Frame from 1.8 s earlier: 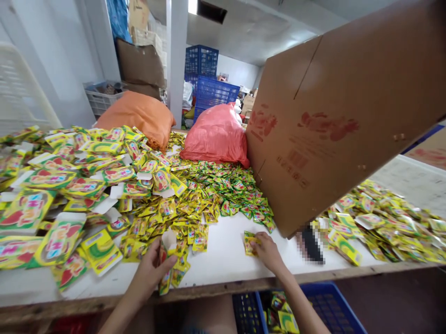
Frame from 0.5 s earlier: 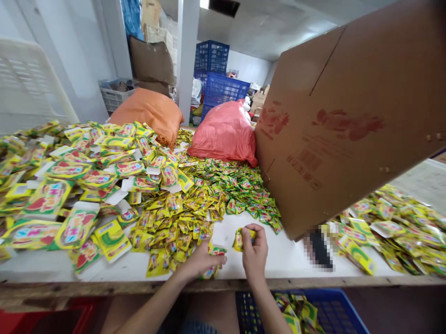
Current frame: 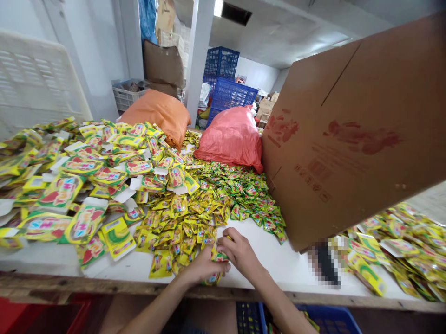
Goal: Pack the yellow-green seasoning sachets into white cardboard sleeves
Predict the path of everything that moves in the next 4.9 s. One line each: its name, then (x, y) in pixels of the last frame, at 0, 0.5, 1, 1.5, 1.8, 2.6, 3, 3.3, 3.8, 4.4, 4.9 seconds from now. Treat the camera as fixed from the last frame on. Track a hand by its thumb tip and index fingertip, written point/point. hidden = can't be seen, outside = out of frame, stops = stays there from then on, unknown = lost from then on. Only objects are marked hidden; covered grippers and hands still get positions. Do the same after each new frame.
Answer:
yellow-green cardboard sleeve: (215, 266) (216, 264) (212, 259) (210, 265) (210, 266) (207, 269) (290, 291) hidden hidden hidden hidden
yellow-green cardboard sleeve: (118, 238) (118, 238) (118, 238) (118, 238) (118, 238) (118, 238) (118, 238) (122, 243) (126, 232) (151, 234) (184, 266)
small bunch of seasoning sachets: hidden hidden hidden hidden hidden hidden hidden hidden (247, 226) (242, 228) (261, 231)
clump of green sachets: hidden hidden hidden hidden hidden hidden hidden hidden hidden (246, 236) (255, 265)
left hand: (228, 267)/(229, 263) (228, 267)/(228, 261) (224, 261)/(224, 247) (212, 257)/(212, 256) (210, 252)/(213, 241) (211, 256)/(215, 255) (130, 248)/(153, 233) (101, 242)/(132, 230) (113, 237)/(132, 228) (154, 237)/(149, 224) (190, 250)/(191, 252)
right hand: (219, 245)/(217, 246) (227, 248)/(223, 246) (217, 261)/(215, 252) (221, 253)/(217, 249) (221, 251)/(219, 241) (217, 259)/(212, 254) (285, 279)/(280, 272) (225, 250)/(222, 244) (241, 226)/(241, 225) (239, 228)/(237, 222) (259, 229)/(260, 231)

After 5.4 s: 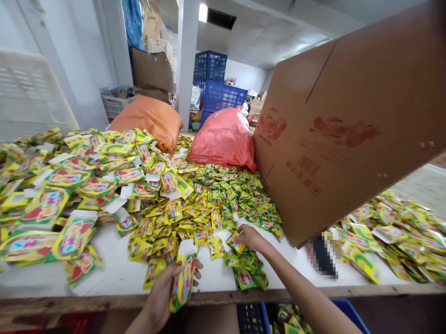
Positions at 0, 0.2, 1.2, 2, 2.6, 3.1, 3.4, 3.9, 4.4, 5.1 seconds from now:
yellow-green cardboard sleeve: (183, 277) (192, 272) (203, 274) (202, 268) (204, 274) (203, 280) (204, 278) (226, 282) hidden hidden
yellow-green cardboard sleeve: (169, 183) (169, 183) (169, 183) (169, 183) (169, 183) (169, 183) (169, 183) (169, 183) (165, 180) (182, 237)
small bunch of seasoning sachets: (236, 241) (239, 241) (209, 253) hidden hidden hidden hidden hidden hidden hidden
small bunch of seasoning sachets: hidden hidden hidden hidden hidden hidden hidden hidden (240, 242) (217, 222)
left hand: (185, 264)/(197, 267) (204, 263)/(206, 263) (221, 271)/(219, 258) (220, 268)/(221, 252) (208, 269)/(210, 263) (207, 268)/(212, 264) (208, 258)/(212, 256) (198, 258)/(208, 247) (166, 186)/(177, 185) unknown
right hand: (233, 239)/(238, 233) (235, 236)/(238, 236) (211, 244)/(213, 247) (213, 259)/(211, 262) (217, 264)/(211, 263) (214, 267)/(209, 260) (214, 259)/(212, 258) (243, 269)/(234, 266) (238, 237)/(235, 240) (220, 231)/(219, 223)

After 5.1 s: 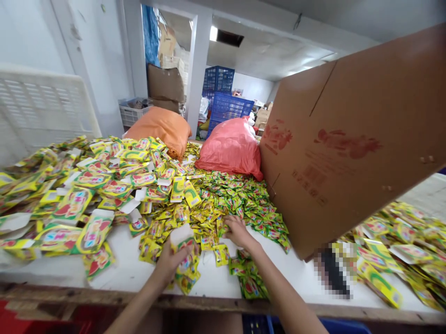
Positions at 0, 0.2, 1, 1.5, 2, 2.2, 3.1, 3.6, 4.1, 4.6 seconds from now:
yellow-green cardboard sleeve: (190, 238) (197, 261) (205, 271) (212, 272) (210, 270) (212, 269) (212, 274) stops
small bunch of seasoning sachets: (223, 227) (224, 233) (209, 254) (217, 257) (212, 255) hidden hidden hidden hidden hidden
right hand: (226, 237)/(225, 229) (224, 236)/(222, 225) (215, 256)/(209, 252) (225, 252)/(222, 251) (220, 259)/(216, 257) (219, 265)/(217, 269) (222, 265)/(220, 259) (219, 263)/(216, 263) (218, 266)/(214, 263) (218, 259)/(215, 260)

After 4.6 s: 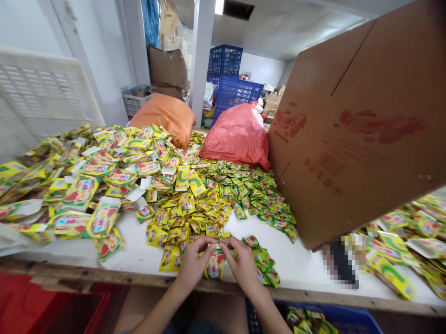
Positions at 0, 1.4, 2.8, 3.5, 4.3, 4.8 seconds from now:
left hand: (215, 245)/(218, 244) (216, 257)/(211, 244) (214, 258)/(211, 253) (215, 259)/(210, 250) (213, 255)/(216, 247) (214, 258)/(218, 250)
right hand: (223, 246)/(219, 246) (214, 247)/(212, 249) (217, 241)/(215, 245) (220, 249)/(217, 250) (222, 254)/(219, 249) (227, 264)/(223, 254)

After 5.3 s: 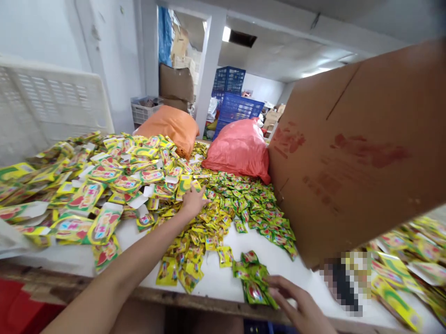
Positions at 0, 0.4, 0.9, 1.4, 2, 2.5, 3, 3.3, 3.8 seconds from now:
yellow-green cardboard sleeve: (197, 189) (195, 194) (187, 234) (210, 260) (217, 257) (208, 278) (207, 274) (203, 269) (204, 269)
small bunch of seasoning sachets: (225, 256) (226, 256) (255, 233) (248, 263) (234, 259) (223, 281) (217, 277) (220, 277) (237, 256)
left hand: (211, 198)/(204, 190) (200, 200)/(193, 184) (194, 236)/(188, 223) (218, 268)/(215, 261) (227, 264)/(226, 257) (214, 285)/(216, 265) (212, 283)/(214, 269) (207, 281)/(209, 266) (209, 283)/(212, 277)

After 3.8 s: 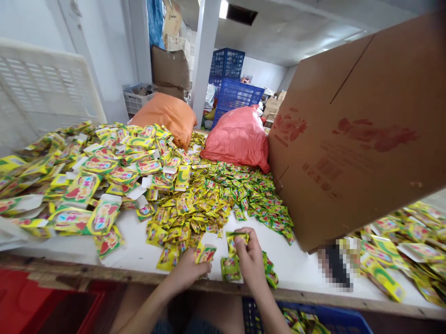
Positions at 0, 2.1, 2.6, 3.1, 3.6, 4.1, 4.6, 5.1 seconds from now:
yellow-green cardboard sleeve: (205, 254) (219, 261) (221, 263) (221, 264) (221, 263) (219, 265) (242, 277) hidden
small bunch of seasoning sachets: (236, 241) (219, 249) hidden hidden hidden hidden hidden hidden
left hand: (210, 266)/(212, 260) (228, 265)/(226, 253) (220, 257)/(214, 240) (218, 253)/(221, 245) (221, 250)/(224, 251) (219, 252)/(221, 255) (195, 242)/(200, 229) (116, 182)/(133, 167)
right hand: (232, 239)/(232, 237) (223, 246)/(221, 247) (230, 257)/(229, 247) (229, 253)/(225, 246) (228, 252)/(226, 250) (227, 257)/(224, 254) (250, 272)/(247, 265) (256, 273)/(253, 264)

